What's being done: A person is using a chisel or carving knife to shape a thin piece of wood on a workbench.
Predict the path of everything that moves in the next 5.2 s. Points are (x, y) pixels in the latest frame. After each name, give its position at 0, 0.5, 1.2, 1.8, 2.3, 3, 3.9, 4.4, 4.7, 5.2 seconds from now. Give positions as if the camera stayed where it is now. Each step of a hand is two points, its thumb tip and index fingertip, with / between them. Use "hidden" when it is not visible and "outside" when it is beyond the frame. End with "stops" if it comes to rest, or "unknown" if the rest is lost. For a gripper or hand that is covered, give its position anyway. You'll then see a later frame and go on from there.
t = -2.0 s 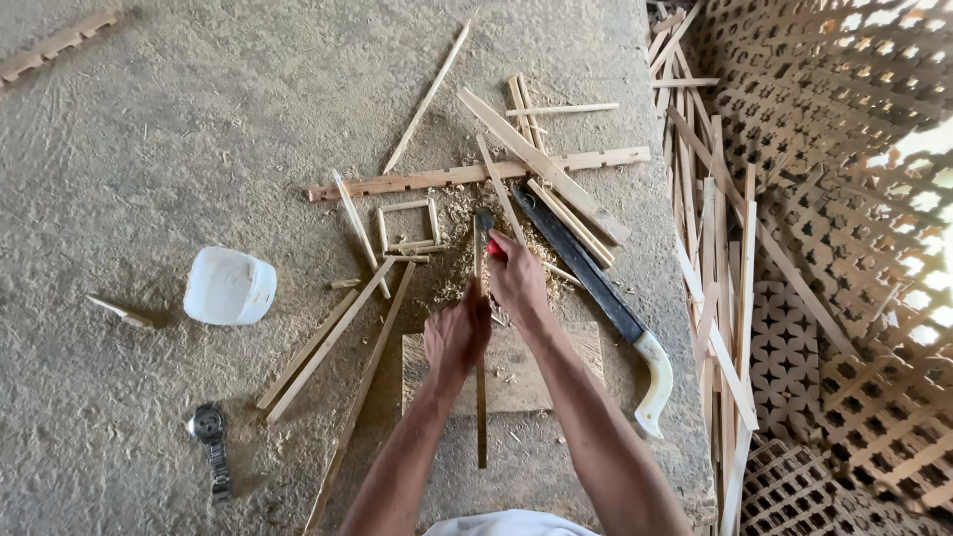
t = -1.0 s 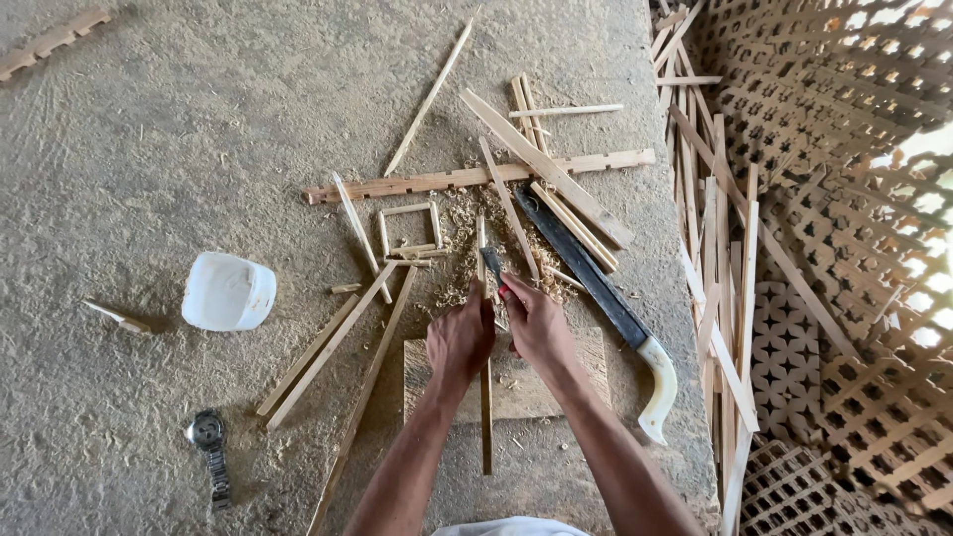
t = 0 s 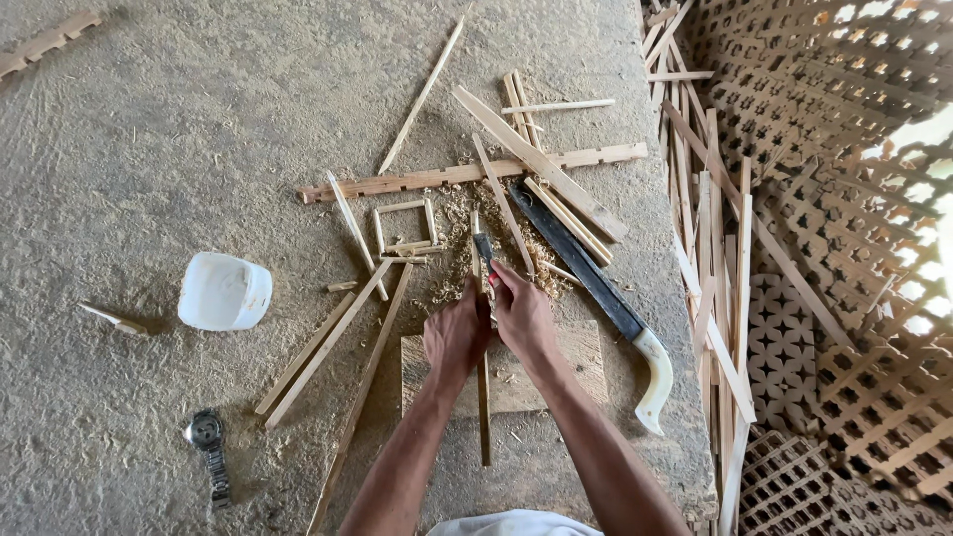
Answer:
red-handled chisel: (494, 278) (492, 277) (487, 247) (493, 268) (493, 269) (491, 265) (495, 264) (493, 271) (492, 271) (489, 241)
right hand: (497, 282)/(491, 262) (493, 280)/(488, 260) (488, 249)/(481, 230) (498, 270)/(491, 253) (497, 272)/(489, 252) (496, 266)/(490, 249) (497, 263)/(490, 246) (496, 270)/(490, 252) (496, 272)/(490, 253) (491, 244)/(484, 225)

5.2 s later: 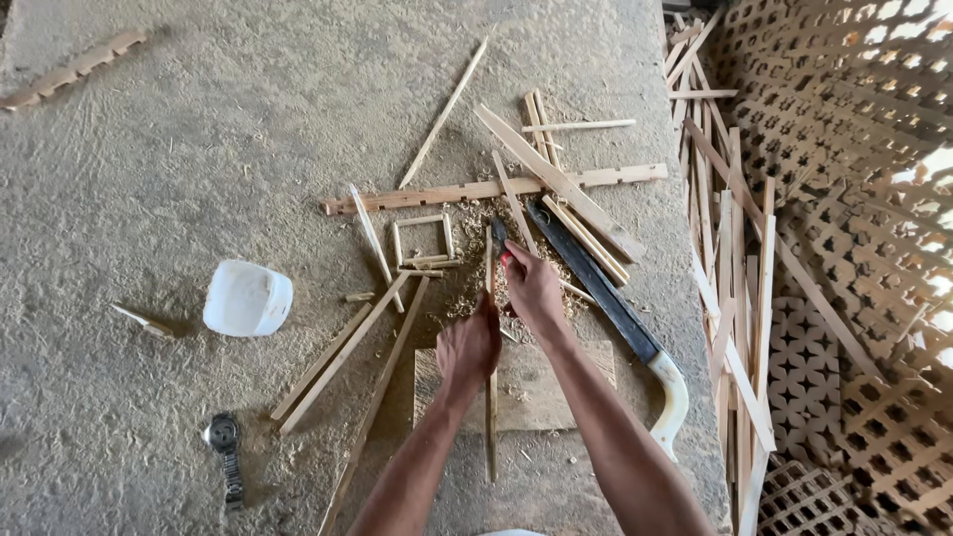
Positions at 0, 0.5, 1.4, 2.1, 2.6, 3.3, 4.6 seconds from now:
thin wooden stick: (490, 353) (492, 354) (493, 357) (492, 360) (486, 379) (493, 424) (503, 431)
red-handled chisel: (506, 259) (510, 288) (507, 279) (523, 322) (561, 373) (580, 418) (532, 375)
flat rectangular wooden board: (515, 389) (515, 389) (515, 389) (515, 389) (522, 401) (531, 449) (529, 440)
left hand: (496, 310)/(491, 304) (498, 313)/(492, 301) (493, 312)/(486, 304) (494, 317)/(483, 296) (500, 339)/(491, 307) (507, 382)/(481, 342) (508, 359)/(496, 336)
right hand: (508, 262)/(502, 243) (514, 290)/(510, 274) (510, 280)/(505, 263) (516, 322)/(517, 298) (553, 410)/(559, 351) (574, 442)/(577, 390) (530, 391)/(529, 357)

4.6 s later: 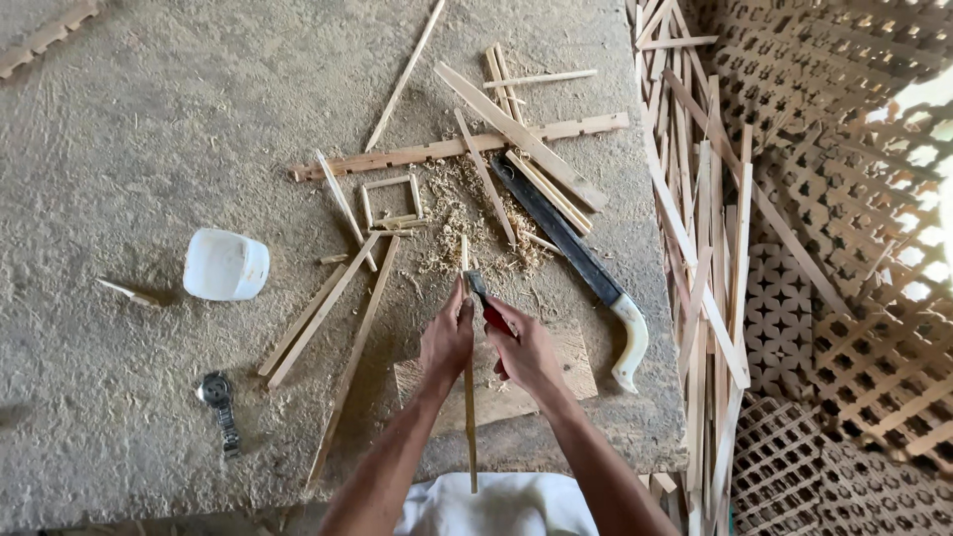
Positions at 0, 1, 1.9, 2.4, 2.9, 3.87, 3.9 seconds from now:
red-handled chisel: (491, 313) (492, 281) (494, 300) (492, 298) (490, 293) stops
right hand: (489, 326)/(489, 296) (493, 294)/(486, 268) (500, 319)/(492, 289) (499, 318)/(489, 286) (497, 312)/(486, 277) (488, 293)/(482, 267) (489, 299)/(482, 272)

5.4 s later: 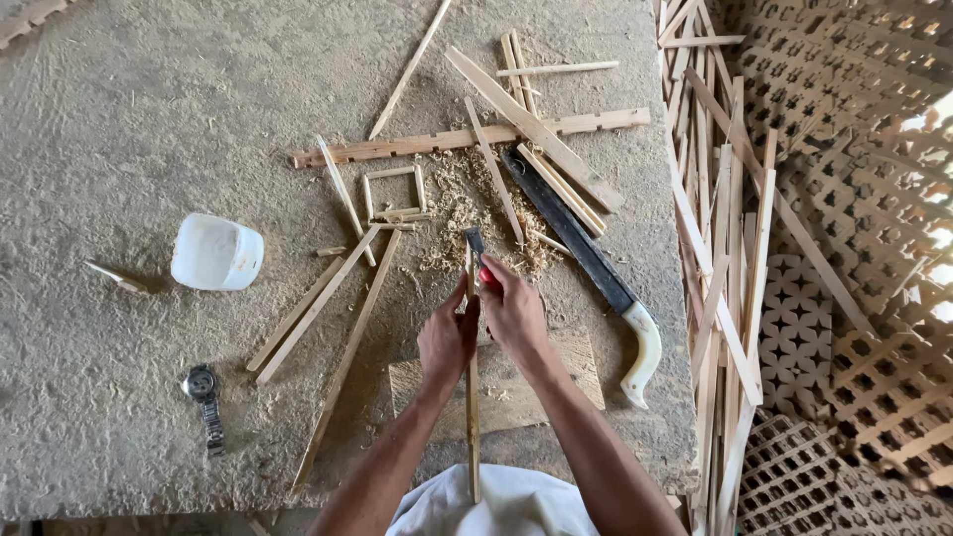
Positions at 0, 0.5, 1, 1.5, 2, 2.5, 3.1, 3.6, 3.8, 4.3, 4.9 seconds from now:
red-handled chisel: (485, 274) (492, 301) (491, 297) (490, 295) (487, 289) (487, 284) (483, 266) (491, 295) (491, 292) (488, 282) (481, 262)
right hand: (487, 284)/(484, 259) (493, 323)/(486, 290) (497, 316)/(490, 285) (497, 314)/(488, 283) (490, 306)/(484, 274) (491, 301)/(484, 269) (483, 277)/(480, 251) (497, 313)/(487, 282) (496, 306)/(486, 274) (489, 295)/(484, 266) (475, 273)/(474, 244)

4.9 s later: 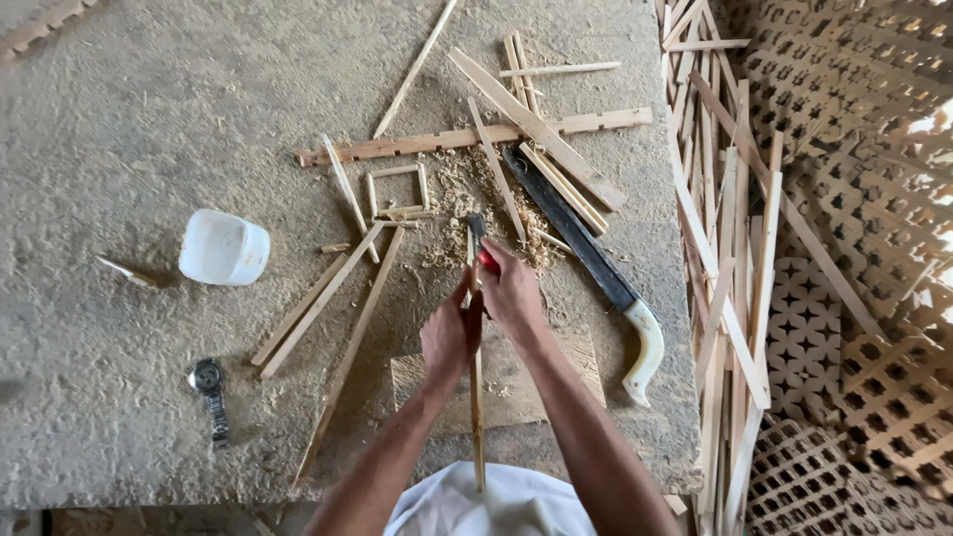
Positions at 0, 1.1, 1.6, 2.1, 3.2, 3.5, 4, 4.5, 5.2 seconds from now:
thin wooden stick: (475, 360) (468, 348) (469, 353) (465, 340) stops
red-handled chisel: (485, 258) hidden hidden hidden (503, 373) (518, 319) (491, 296) (488, 289) (484, 281)
left hand: (485, 292)/(471, 270) (470, 287)/(465, 277) (467, 290)/(463, 283) (465, 278)/(458, 268) (464, 276)/(454, 254) stops

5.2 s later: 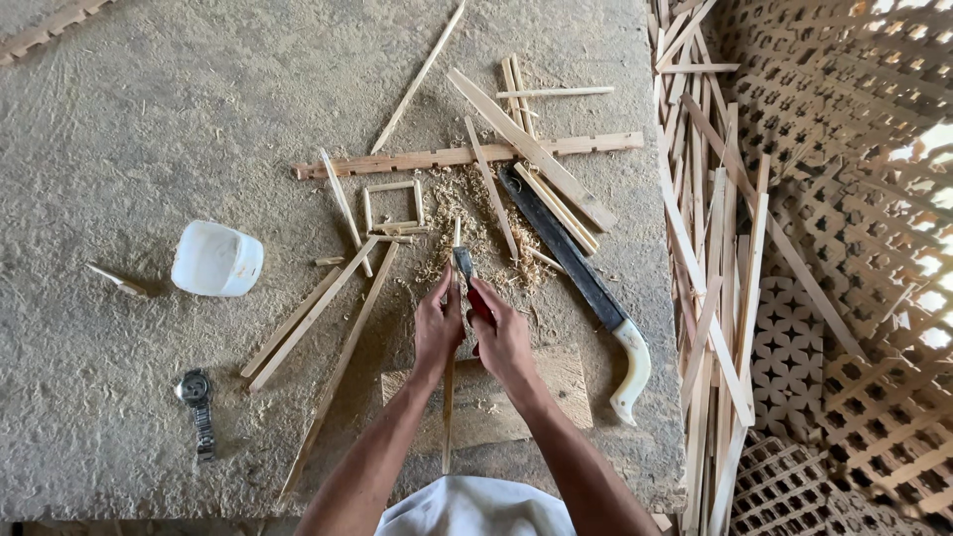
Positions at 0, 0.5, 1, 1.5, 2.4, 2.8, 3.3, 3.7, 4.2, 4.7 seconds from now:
red-handled chisel: (475, 298) (475, 294) (475, 270) (477, 281) (476, 269) (475, 259) (475, 279) (474, 276) (476, 252) (481, 285)
right hand: (477, 318)/(471, 278) (478, 316)/(472, 276) (475, 286)/(473, 257) (478, 295)/(474, 266) (474, 283)/(474, 255) (474, 272)/(473, 246) (474, 295)/(473, 264) (474, 290)/(472, 262) (475, 263)/(475, 237) (481, 299)/(479, 272)

